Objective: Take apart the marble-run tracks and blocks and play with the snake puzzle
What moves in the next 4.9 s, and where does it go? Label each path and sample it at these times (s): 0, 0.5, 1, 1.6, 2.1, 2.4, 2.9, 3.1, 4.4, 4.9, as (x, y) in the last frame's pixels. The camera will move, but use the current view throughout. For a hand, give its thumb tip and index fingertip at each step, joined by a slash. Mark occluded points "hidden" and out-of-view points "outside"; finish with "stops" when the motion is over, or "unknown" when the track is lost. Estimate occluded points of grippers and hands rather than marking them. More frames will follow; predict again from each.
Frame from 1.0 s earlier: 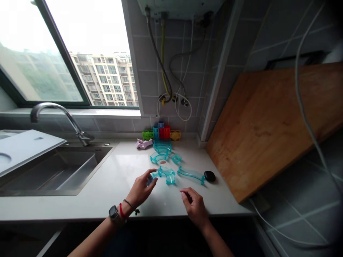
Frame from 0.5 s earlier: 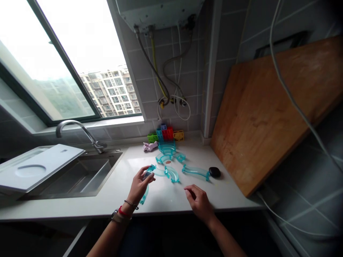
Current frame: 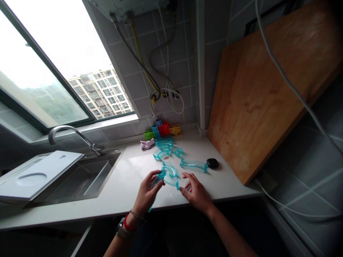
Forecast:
teal curved track piece: (171, 181) (173, 187) (173, 186) (175, 183) (176, 186) (176, 187) (175, 190) (174, 200) outside (126, 151)
teal curved track piece: (170, 169) (170, 169) (170, 169) (170, 169) (173, 170) (175, 168) (156, 192) (155, 206) outside (132, 156)
long wavy teal track piece: (155, 190) (162, 186) (147, 172) (154, 170) (151, 173) (149, 176) (146, 179) stops
left hand: (164, 180)/(162, 173) (165, 175)/(163, 173) (151, 169)/(149, 164) (157, 171)/(156, 161) (164, 170)/(175, 164) (169, 169)/(177, 162) (159, 189)/(165, 186) (159, 204)/(166, 202) outside/(128, 240) (140, 153)/(151, 151)
right hand: (182, 188)/(181, 174) (177, 194)/(175, 188) (182, 191)/(179, 192) (184, 190)/(180, 191) (187, 187)/(183, 185) (187, 185)/(184, 184) (188, 185)/(188, 182) (186, 188)/(186, 184) (164, 232)/(171, 216) (158, 156)/(163, 152)

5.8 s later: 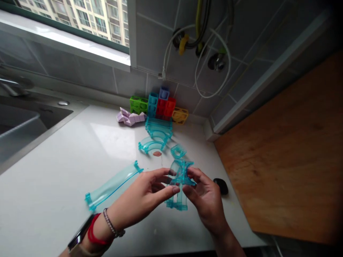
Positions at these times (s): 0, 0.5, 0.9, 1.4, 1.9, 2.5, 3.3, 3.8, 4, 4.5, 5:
teal curved track piece: (183, 183) (182, 186) (184, 186) (179, 190) (176, 192) (175, 192) (174, 190) (190, 131) (185, 124) (182, 125) (182, 127)
teal curved track piece: (175, 183) (174, 185) (175, 186) (170, 190) (168, 193) (166, 192) (165, 190) (187, 129) (183, 123) stops
left hand: (179, 190)/(180, 178) (178, 195)/(176, 182) (178, 195)/(175, 168) (175, 198)/(172, 163) (172, 197)/(169, 170) (171, 198)/(165, 170) (170, 196)/(166, 168) (162, 207)/(166, 175) (161, 213)/(167, 184) (157, 211)/(161, 189) (157, 221)/(160, 194)
right hand: (184, 188)/(186, 171) (181, 190)/(183, 173) (183, 189)/(187, 172) (179, 193)/(181, 176) (176, 195)/(177, 177) (175, 196)/(175, 177) (174, 194)/(174, 176) (190, 132)/(194, 126) (186, 122)/(188, 119) (181, 125)/(183, 121) (179, 135)/(180, 131)

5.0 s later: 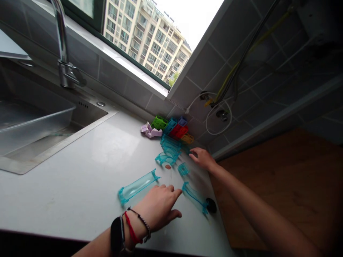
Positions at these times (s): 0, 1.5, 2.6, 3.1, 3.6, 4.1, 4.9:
long wavy teal track piece: (139, 186) (176, 166) (194, 185) (205, 179) (196, 175) (189, 179) (196, 202)
long wavy teal track piece: (195, 198) (187, 182) (178, 194) (184, 183) (174, 178) (170, 184) (194, 201)
left hand: (180, 216)/(180, 198) (181, 173)/(177, 164) (197, 192)/(192, 183) (193, 187)/(189, 178) (185, 172)/(179, 163) (185, 171)/(180, 164) (209, 209)/(203, 193)
right hand: (189, 155)/(189, 152) (194, 183)/(196, 175) (202, 191)/(199, 182) (208, 186)/(205, 181) (208, 184)/(201, 183) (198, 191)/(192, 182) (199, 216)/(197, 199)

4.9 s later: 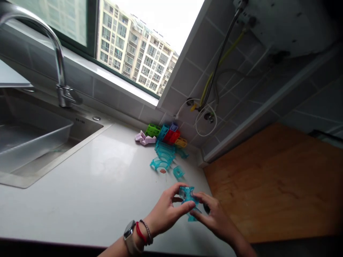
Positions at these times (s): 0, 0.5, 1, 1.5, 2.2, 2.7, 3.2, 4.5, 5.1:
long wavy teal track piece: (187, 200) (194, 164) (189, 165) (185, 166) (185, 167) (185, 162) (183, 161) hidden (180, 160)
long wavy teal track piece: (191, 203) (196, 166) (191, 167) (187, 168) (187, 168) (188, 163) (185, 162) hidden (182, 162)
lilac snake puzzle: (145, 139) (145, 139) (145, 139) (145, 139) (145, 139) (145, 139) (145, 139) (144, 140) (176, 181)
left hand: (196, 204)/(192, 191) (174, 216)/(177, 195) (165, 216)/(168, 203) (164, 216)/(167, 204) (164, 216)/(166, 204) (164, 216)/(165, 205) (165, 216)/(166, 204) (159, 201)/(165, 197) (168, 201)/(171, 186)
right hand: (192, 214)/(190, 198) (194, 166)/(196, 163) unknown

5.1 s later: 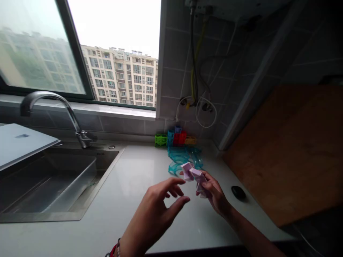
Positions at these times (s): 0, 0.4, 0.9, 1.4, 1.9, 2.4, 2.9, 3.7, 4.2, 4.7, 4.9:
lilac snake puzzle: (195, 178) (233, 180) (237, 176) (246, 173) (255, 179) (255, 180) (257, 205) outside outside outside outside
left hand: (189, 197)/(188, 184) (218, 192)/(210, 171) (218, 186)/(217, 171) (223, 183)/(213, 158) (214, 170)/(213, 169) (225, 182)/(218, 170) (232, 211)/(213, 190) (261, 253)/(231, 218) (275, 247)/(257, 213) outside/(313, 241) (277, 246)/(251, 211)
right hand: (201, 180)/(194, 173) (226, 187)/(215, 184) (227, 185)/(215, 188) (231, 185)/(217, 183) (235, 189)/(225, 175) (226, 197)/(224, 176) (230, 207)/(216, 198) (246, 237)/(227, 221) (255, 227)/(251, 240) (265, 225)/(265, 244) (269, 222)/(253, 224)

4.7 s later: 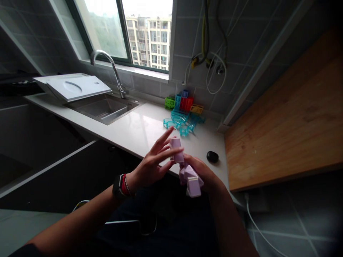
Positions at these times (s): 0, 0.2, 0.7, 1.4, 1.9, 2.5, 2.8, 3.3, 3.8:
lilac snake puzzle: (186, 168) (178, 155) (165, 160) (170, 152) (180, 160) (183, 180) (178, 178) (177, 152) (182, 177)
left hand: (175, 165)/(183, 147) (175, 157)/(175, 138) (173, 156)/(172, 148) (168, 158)/(173, 136) (174, 157)/(180, 151) (161, 151)/(177, 154) (162, 151)/(180, 158) (175, 153)/(181, 130) (159, 173)/(166, 153)
right hand: (182, 152)/(180, 166) (183, 148)/(181, 155) (177, 155)/(174, 154) (182, 153)/(179, 147) (182, 154)/(178, 156) (174, 156)/(175, 169) (174, 153)/(162, 161) (174, 152)/(171, 152) (182, 172)/(167, 173)

